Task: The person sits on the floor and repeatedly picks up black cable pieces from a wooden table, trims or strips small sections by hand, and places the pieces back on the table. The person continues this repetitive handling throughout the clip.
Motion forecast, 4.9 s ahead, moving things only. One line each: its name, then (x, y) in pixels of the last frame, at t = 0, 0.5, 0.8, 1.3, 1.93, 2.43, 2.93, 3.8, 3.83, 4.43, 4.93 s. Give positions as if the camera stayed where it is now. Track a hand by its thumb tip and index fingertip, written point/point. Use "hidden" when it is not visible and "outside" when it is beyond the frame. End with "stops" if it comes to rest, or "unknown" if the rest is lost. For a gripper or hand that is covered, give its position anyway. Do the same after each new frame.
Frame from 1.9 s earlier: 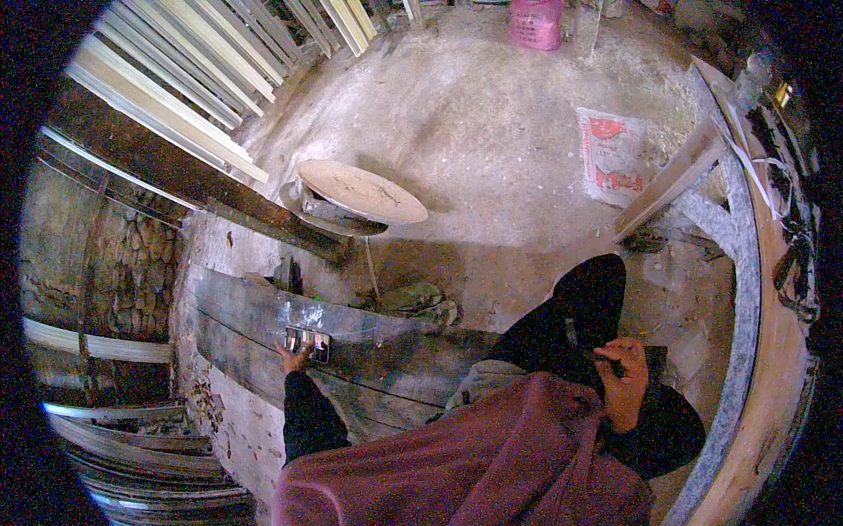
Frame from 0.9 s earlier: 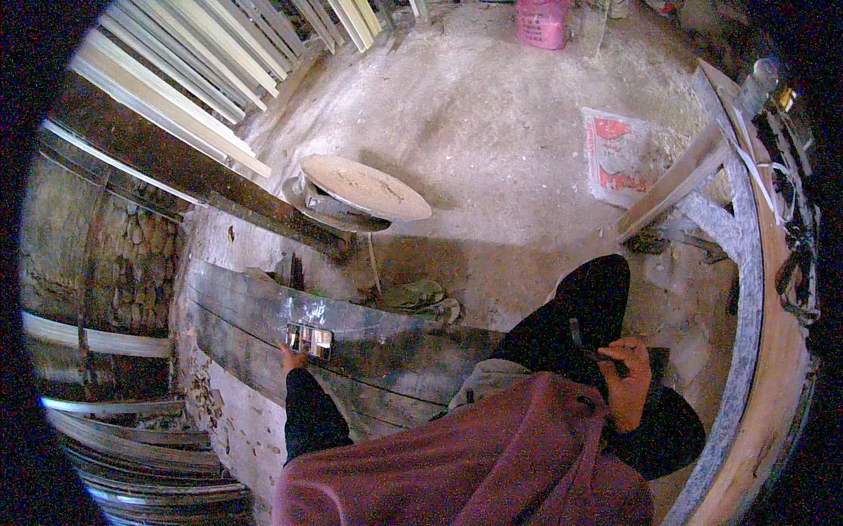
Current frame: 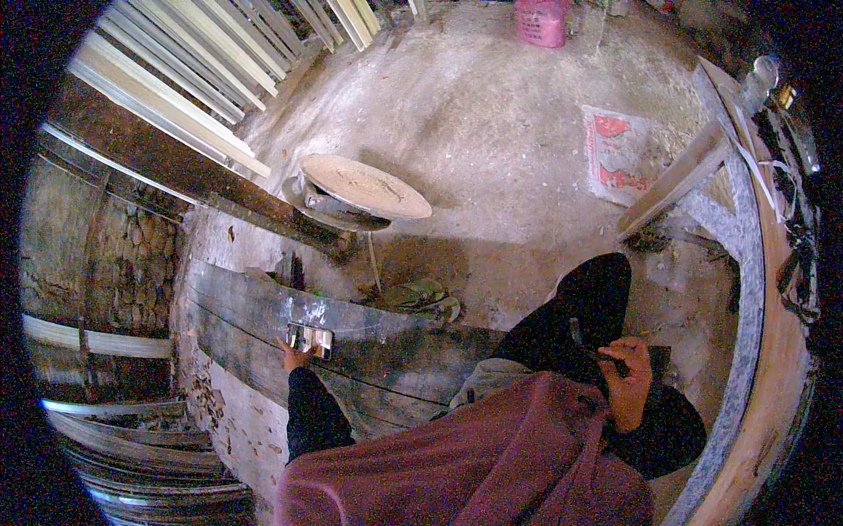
thin black strip: (584, 348) (584, 342) (611, 330) (635, 331) (646, 359) (631, 317) (636, 347) (638, 328) (637, 324) (636, 335) (660, 352)
left hand: (315, 348)/(278, 341) (445, 275)/(448, 257) (603, 311)/(613, 301) (635, 291)/(637, 286) (626, 382)/(621, 368) (628, 290)/(633, 283) (632, 322)/(636, 317) (628, 311)/(622, 302) (626, 303)/(620, 294) (632, 319)/(629, 312) (639, 357)/(635, 345)
right hand: (601, 365)/(604, 353) (599, 358)/(603, 349) (620, 365)/(625, 363) (631, 373)/(633, 370) (664, 349)/(665, 353) (626, 364)/(628, 351) (634, 372)/(639, 367) (652, 353)/(654, 350) (645, 354)/(648, 350) (638, 356)/(645, 357) (676, 351)/(683, 346)

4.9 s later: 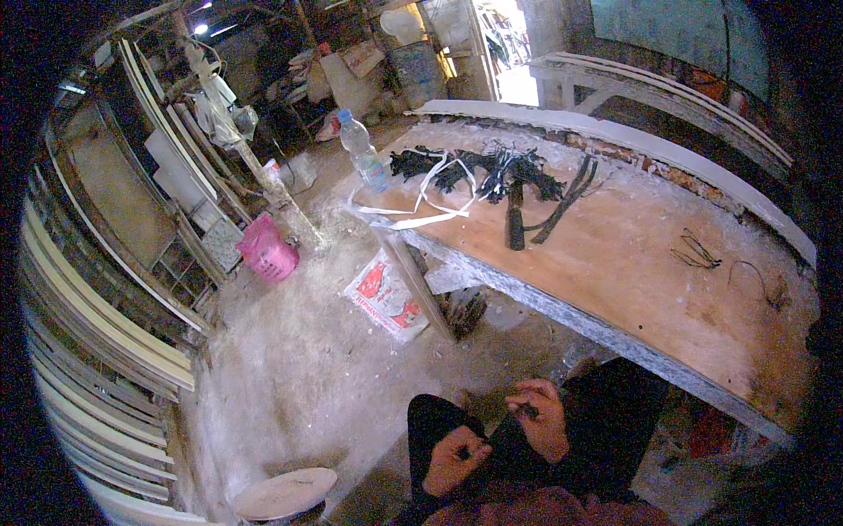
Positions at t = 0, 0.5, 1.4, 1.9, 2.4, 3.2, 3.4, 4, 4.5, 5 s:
thin black strip: (499, 426) (443, 453) (472, 433) (483, 460) (524, 449) (471, 460) (485, 449) (532, 441) (516, 426) (491, 424)
left hand: (489, 449)/(475, 449) (432, 430)/(421, 432) (457, 440)/(445, 446) (463, 441)/(455, 442) (509, 480)/(495, 476) (452, 439)/(446, 438) (465, 443)/(462, 440) (517, 471)/(520, 470) (490, 453)/(486, 453) (449, 419)/(449, 424)
right hand: (512, 408)/(511, 399) (464, 486)/(456, 479) (497, 433)/(497, 424) (487, 480)/(488, 470) (501, 421)/(500, 415) (472, 481)/(470, 471) (480, 461)/(484, 452) (510, 406)/(507, 404) (518, 406)/(521, 401) (516, 429)/(521, 428)

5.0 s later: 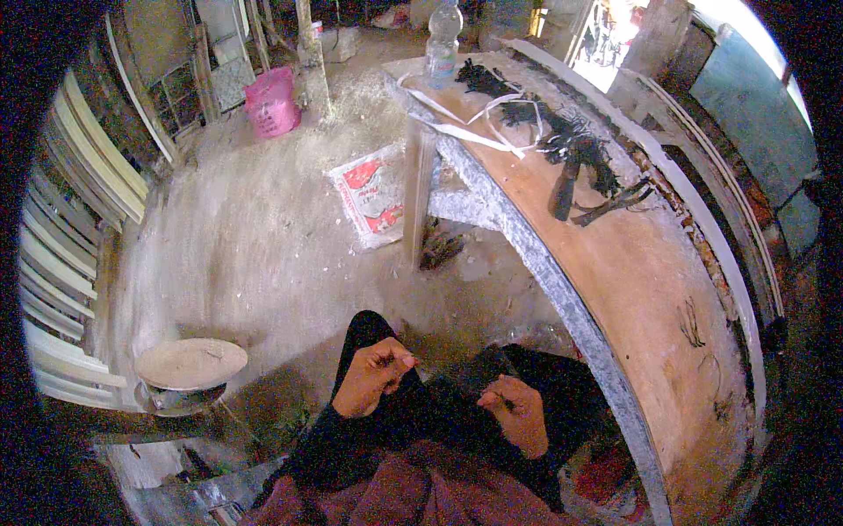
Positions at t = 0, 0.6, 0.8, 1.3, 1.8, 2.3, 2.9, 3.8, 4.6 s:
thin black strip: (448, 381) (530, 361) (636, 399) (688, 323) stops
long flat black strip: (611, 205) (611, 205) (611, 205) (611, 205) (618, 202) (563, 281) (502, 268) (474, 305) (427, 317)
left hand: (413, 360)/(409, 365) (542, 314)/(544, 307) (664, 403)/(675, 376) (683, 511)/(702, 487) (645, 492)/(647, 481) (546, 323)/(556, 323) (513, 336)/(510, 340) (467, 375)/(460, 374) (452, 377)/(452, 369)
right hand: (479, 400)/(482, 400) (542, 406)/(544, 403) (641, 390)/(639, 390) (669, 332)/(677, 319) (582, 234)/(584, 221) (549, 398)/(554, 385) (508, 379)/(521, 359) (462, 389)/(474, 383) (458, 391)/(465, 382)

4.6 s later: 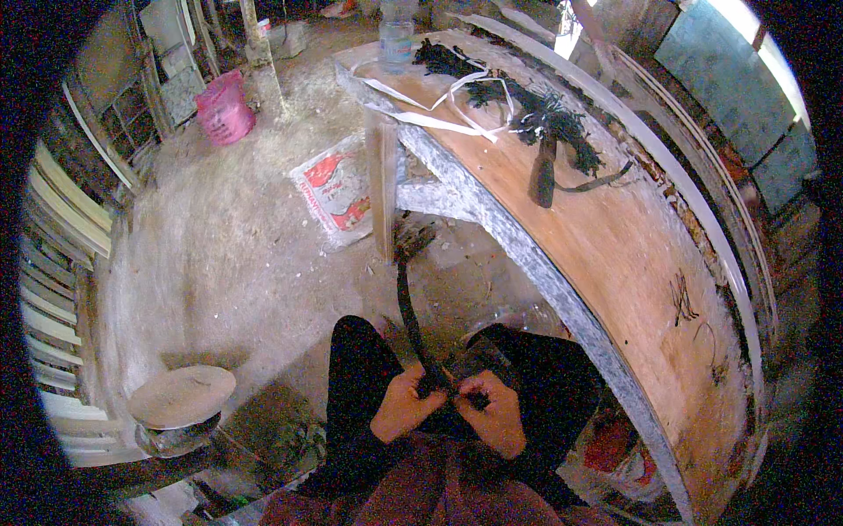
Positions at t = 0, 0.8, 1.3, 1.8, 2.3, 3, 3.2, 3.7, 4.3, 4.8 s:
long flat black strip: (412, 329) (420, 329) (416, 330) (409, 327) (391, 325) (419, 328) (441, 329) (466, 329) (517, 356) (516, 379)
left hand: (448, 388)/(447, 379) (454, 390)/(446, 387) (447, 387)/(439, 393) (450, 383)/(449, 387) (435, 372)/(441, 363) (442, 374)/(447, 359) (455, 381)/(460, 368) (468, 390)/(471, 382) (478, 395)/(478, 377) (481, 387)/(462, 392)
right hand: (457, 400)/(463, 390) (464, 396)/(464, 383) (452, 400)/(461, 380) (459, 399)/(466, 379) (465, 391)/(471, 371) (470, 397)/(474, 376) (469, 397)/(473, 380) (480, 393)/(484, 389) (494, 386)/(497, 383) (487, 401)/(494, 403)

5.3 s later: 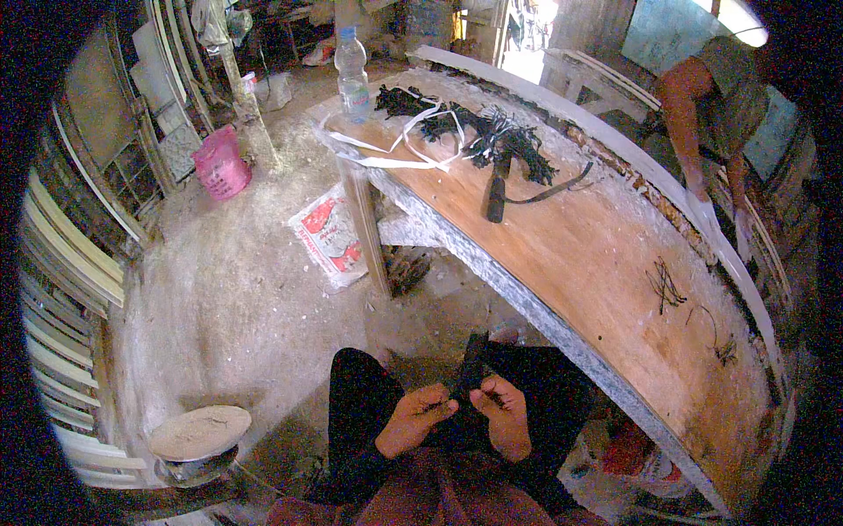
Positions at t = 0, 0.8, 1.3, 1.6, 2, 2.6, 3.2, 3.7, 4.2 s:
long flat black strip: (469, 372) (446, 383) (466, 387) (455, 394) (460, 401) (429, 371) (444, 361) (437, 355) (442, 361)
left hand: (458, 406)/(443, 413) (439, 390)/(432, 401) (458, 402)/(449, 413) (443, 407)/(433, 418) (446, 414)/(437, 420) (425, 381)/(418, 396) (449, 408)/(442, 405) (452, 418)/(450, 405) (449, 417)/(450, 401)
right hand: (468, 396)/(474, 394) (455, 409)/(462, 410) (472, 399)/(475, 401) (466, 397)/(471, 403) (473, 388)/(475, 389) (434, 418)/(441, 405) (450, 409)/(466, 387) (454, 413)/(462, 386) (455, 416)/(470, 388)

